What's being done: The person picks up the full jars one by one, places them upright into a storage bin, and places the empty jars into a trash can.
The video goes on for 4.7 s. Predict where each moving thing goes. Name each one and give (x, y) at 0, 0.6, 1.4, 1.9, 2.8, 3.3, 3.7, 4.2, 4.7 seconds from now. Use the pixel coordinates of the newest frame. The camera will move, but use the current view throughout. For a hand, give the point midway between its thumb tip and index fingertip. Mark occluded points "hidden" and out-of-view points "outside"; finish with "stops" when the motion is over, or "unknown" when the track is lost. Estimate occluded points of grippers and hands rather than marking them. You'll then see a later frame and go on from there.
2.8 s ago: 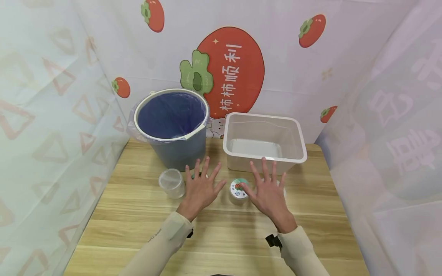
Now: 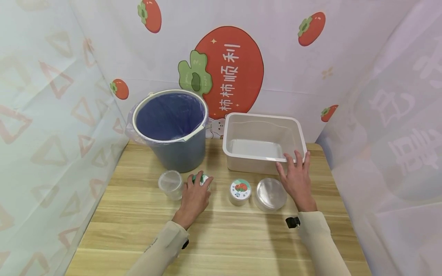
small jar with green-and-white lid: (201, 182) (206, 176) (219, 157) (228, 141) (241, 131) (243, 133) (243, 135) (243, 136) (244, 139)
left hand: (211, 185) (215, 180) (228, 161) (240, 147) (253, 136) (253, 139) (253, 141) stops

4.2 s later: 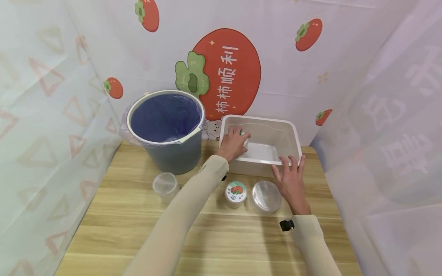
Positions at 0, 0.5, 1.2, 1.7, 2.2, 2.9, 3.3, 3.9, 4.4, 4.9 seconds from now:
small jar with green-and-white lid: (240, 139) (241, 142) (241, 149) (240, 151) stops
left hand: (248, 143) (248, 144) (247, 151) (246, 153) (245, 153) (248, 149) (247, 147) (245, 150) (238, 156) (224, 165)

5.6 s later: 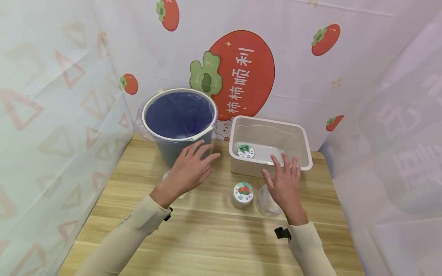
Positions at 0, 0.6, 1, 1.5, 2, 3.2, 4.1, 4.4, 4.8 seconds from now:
small jar with red fruit picture on lid: (243, 194) (243, 194) (243, 194) (243, 194) (242, 193) (240, 186) (231, 161) (228, 153) (218, 140)
left hand: (215, 163) (184, 144) (165, 134) (164, 137) stops
right hand: (269, 165) (251, 170) (240, 177) (233, 184) (231, 186) (228, 184) (219, 158) (216, 148) (207, 133)

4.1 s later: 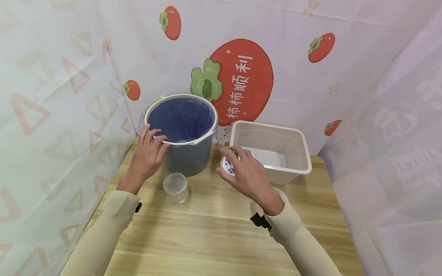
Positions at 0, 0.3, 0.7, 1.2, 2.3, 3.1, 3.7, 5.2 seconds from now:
small jar with red fruit picture on lid: (231, 164) (228, 156) (219, 143) (203, 123) (182, 113) (183, 127) hidden hidden
right hand: (219, 161) (216, 151) (208, 137) (191, 115) (170, 107) (174, 124) (176, 124) (213, 161)

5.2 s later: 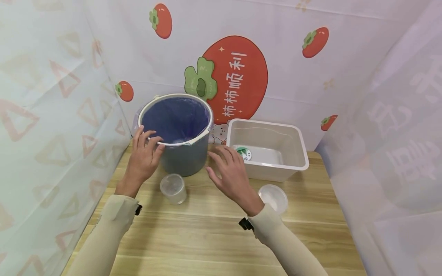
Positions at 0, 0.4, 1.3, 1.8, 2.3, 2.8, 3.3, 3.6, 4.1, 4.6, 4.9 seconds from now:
wide clear plastic jar with lid: (273, 200) (273, 200) (273, 200) (273, 200) (271, 198) (271, 198) (270, 198) (267, 197) (257, 195) (247, 192) (242, 190)
right hand: (209, 161) (227, 176) (258, 189) (262, 193) (260, 195) (260, 196) (259, 196) (256, 195) (245, 194) (235, 191) (230, 189)

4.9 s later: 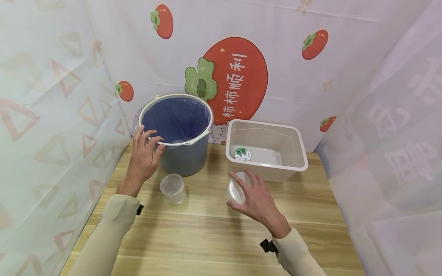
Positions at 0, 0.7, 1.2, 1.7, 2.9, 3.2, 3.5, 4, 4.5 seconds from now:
wide clear plastic jar with lid: (242, 189) (229, 170) (223, 153) (216, 134) (184, 112) (179, 115) (179, 121) (181, 126) hidden
right hand: (230, 189) (218, 171) (212, 150) (204, 130) (169, 105) (163, 109) (165, 116) (169, 125) (171, 125)

